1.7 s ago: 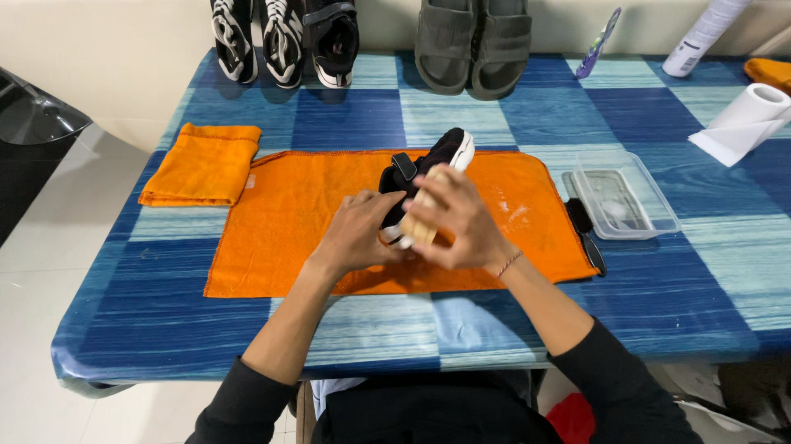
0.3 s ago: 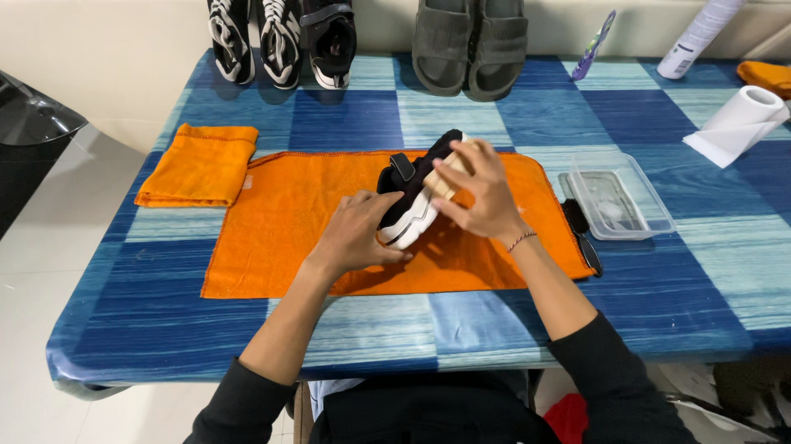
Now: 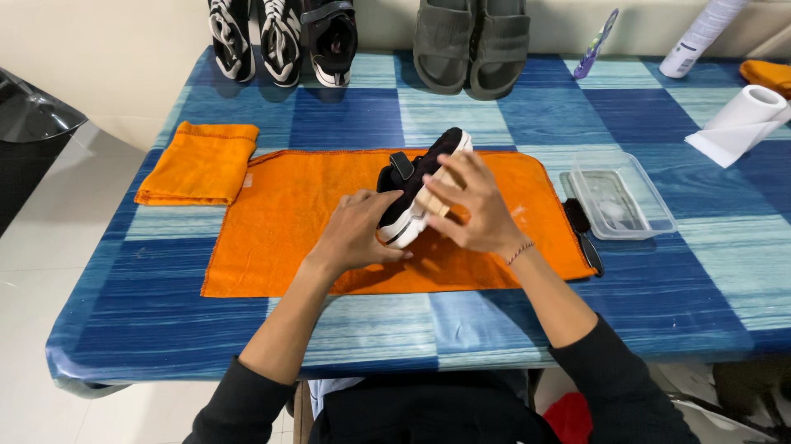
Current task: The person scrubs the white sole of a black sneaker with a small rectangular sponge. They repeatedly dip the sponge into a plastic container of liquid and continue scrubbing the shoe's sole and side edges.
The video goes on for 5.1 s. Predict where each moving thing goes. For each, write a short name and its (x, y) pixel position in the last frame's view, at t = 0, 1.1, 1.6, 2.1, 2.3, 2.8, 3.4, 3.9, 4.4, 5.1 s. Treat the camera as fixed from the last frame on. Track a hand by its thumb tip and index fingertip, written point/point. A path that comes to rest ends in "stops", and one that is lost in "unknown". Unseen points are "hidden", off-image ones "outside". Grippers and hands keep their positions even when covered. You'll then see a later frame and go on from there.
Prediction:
small tan rectangular scrubbing block: (440, 190) (449, 173) (414, 227) (449, 171) (424, 210) (458, 165) (459, 167) (431, 199) (427, 205) (433, 188)
right hand: (425, 216)/(425, 179) (434, 208)/(430, 177) (404, 262)/(397, 226) (434, 190)/(441, 156) (408, 241)/(406, 206) (439, 189)/(445, 153) (437, 194)/(443, 162) (415, 239)/(411, 205) (412, 239)/(412, 203) (415, 218)/(413, 183)

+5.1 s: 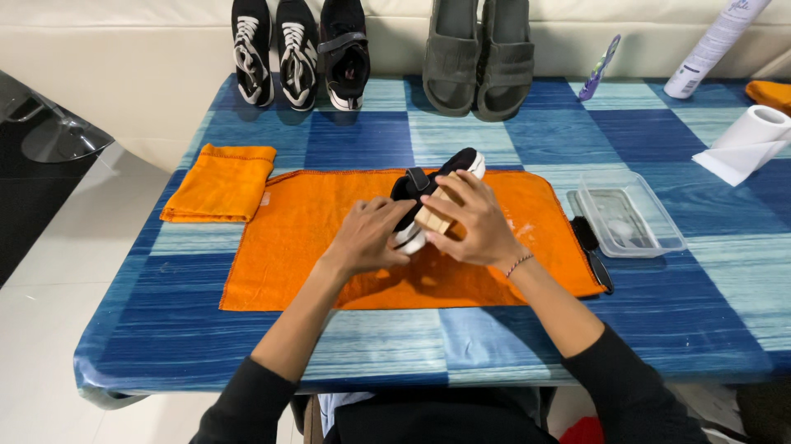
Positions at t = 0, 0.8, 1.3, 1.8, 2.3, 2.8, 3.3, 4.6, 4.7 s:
small tan rectangular scrubbing block: (442, 205) (458, 187) (458, 187) (447, 199) (433, 220) (446, 206) (458, 190) (430, 226) (442, 210)
right hand: (426, 234)/(423, 200) (440, 206)/(445, 176) (440, 214)/(437, 184) (432, 231)/(427, 196) (424, 256)/(414, 227) (430, 230)/(426, 202) (442, 214)/(443, 184) (418, 260)/(411, 223) (427, 249)/(420, 214)

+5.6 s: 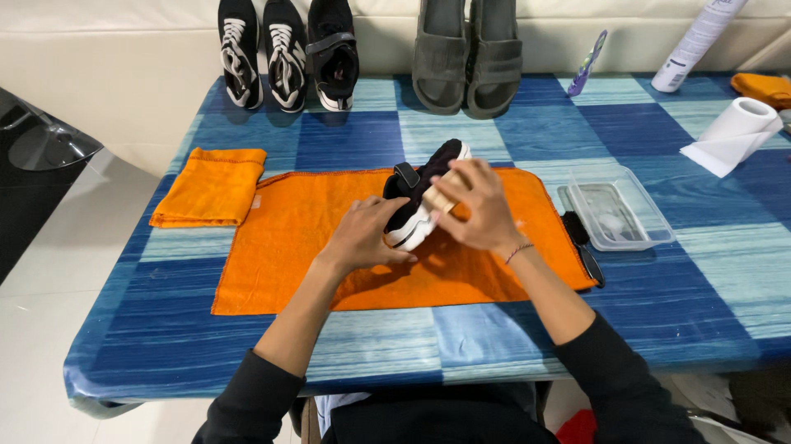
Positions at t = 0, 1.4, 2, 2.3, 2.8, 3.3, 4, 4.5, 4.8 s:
small tan rectangular scrubbing block: (446, 190) (423, 220) (415, 226) (445, 188) (427, 207) (419, 223) (422, 218) (425, 228) (429, 208)
right hand: (432, 210)/(435, 179) (410, 250)/(407, 216) (406, 263)/(398, 228) (429, 217)/(425, 187) (414, 248)/(406, 215) (412, 266)/(401, 232) (413, 262)/(400, 226) (412, 255)/(410, 215) (411, 246)/(410, 204)

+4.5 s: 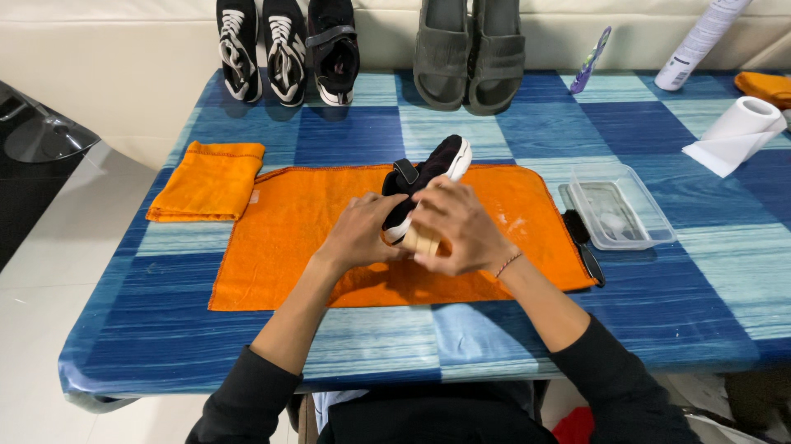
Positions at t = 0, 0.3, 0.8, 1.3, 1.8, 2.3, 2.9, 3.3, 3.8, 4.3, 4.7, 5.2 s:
black strap sneaker with white sole: (424, 189) (422, 188) (424, 187) (423, 189) (423, 187) (422, 191) (402, 183) stops
small tan rectangular scrubbing block: (426, 226) (431, 206) (419, 239) (445, 184) (415, 245) (440, 187) (452, 197) (458, 192) (440, 215) (454, 190) (443, 207) (432, 225)
left hand: (403, 254)/(406, 197) (402, 253)/(405, 195) (402, 251)/(406, 198) (405, 254)/(406, 196) (399, 247)/(405, 197) (395, 260)/(405, 195) (410, 233)/(383, 169) (425, 227)/(416, 185) (404, 227)/(412, 188) stops
right hand: (413, 252)/(411, 212) (412, 244)/(411, 201) (407, 280)/(399, 234) (427, 206)/(435, 172) (409, 285)/(393, 255) (425, 207)/(431, 173) (440, 219)/(441, 178) (449, 205)/(449, 171) (430, 233)/(426, 193) (440, 206)/(442, 174) (424, 236)/(426, 196) (416, 254)/(416, 211)

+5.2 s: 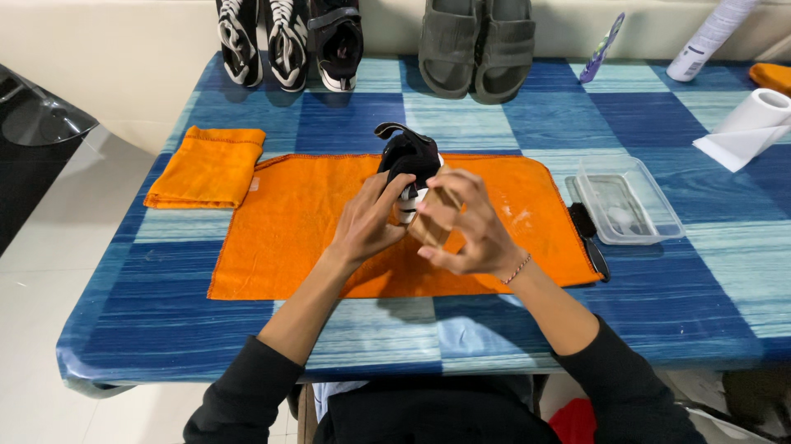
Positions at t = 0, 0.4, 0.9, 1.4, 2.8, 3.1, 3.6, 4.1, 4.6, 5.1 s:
black strap sneaker with white sole: (410, 173) (412, 172) (412, 173) (411, 173) (380, 189) stops
small tan rectangular scrubbing block: (435, 216) (458, 178) (450, 198) (433, 217) (469, 195) (471, 189) (449, 197) (431, 213) (456, 198) (467, 174)
left hand: (408, 218)/(412, 178) (411, 224)/(414, 179) (411, 220)/(414, 180) (402, 222)/(415, 181) (412, 217)/(424, 168) (406, 212)/(419, 170) stops
right hand: (419, 245)/(419, 201) (444, 195)/(449, 163) (429, 229)/(430, 192) (413, 250)/(413, 217) (460, 217)/(453, 172) (458, 210)/(459, 164) (425, 226)/(433, 184) (409, 240)/(416, 199) (441, 214)/(450, 172) (471, 177)/(463, 163)

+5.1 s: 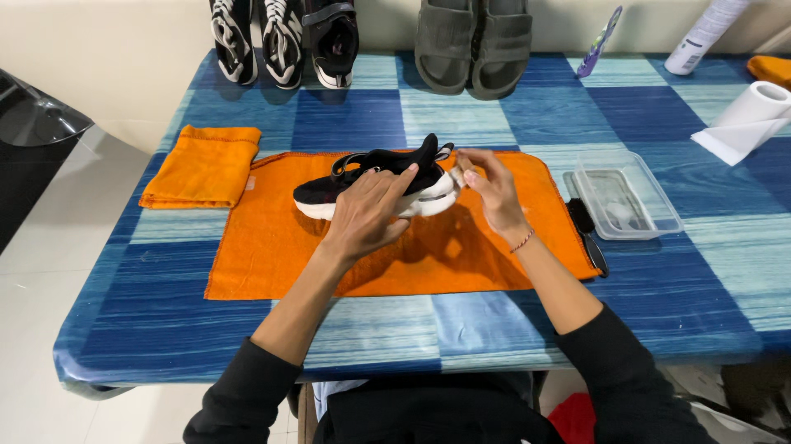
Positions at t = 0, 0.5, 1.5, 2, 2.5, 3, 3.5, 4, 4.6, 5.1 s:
small tan rectangular scrubbing block: (463, 170) (458, 174) (429, 206) (439, 194) (460, 180) (457, 181) (436, 207) (426, 215) (429, 203) (435, 198)
right hand: (467, 174)/(459, 159) (460, 175)/(452, 158) (404, 230)/(410, 192) (415, 217)/(427, 180) (441, 194)/(456, 160) (438, 202)/(448, 169) (415, 240)/(414, 203) (407, 245)/(409, 210) (404, 233)/(410, 199) (411, 222)/(420, 188)

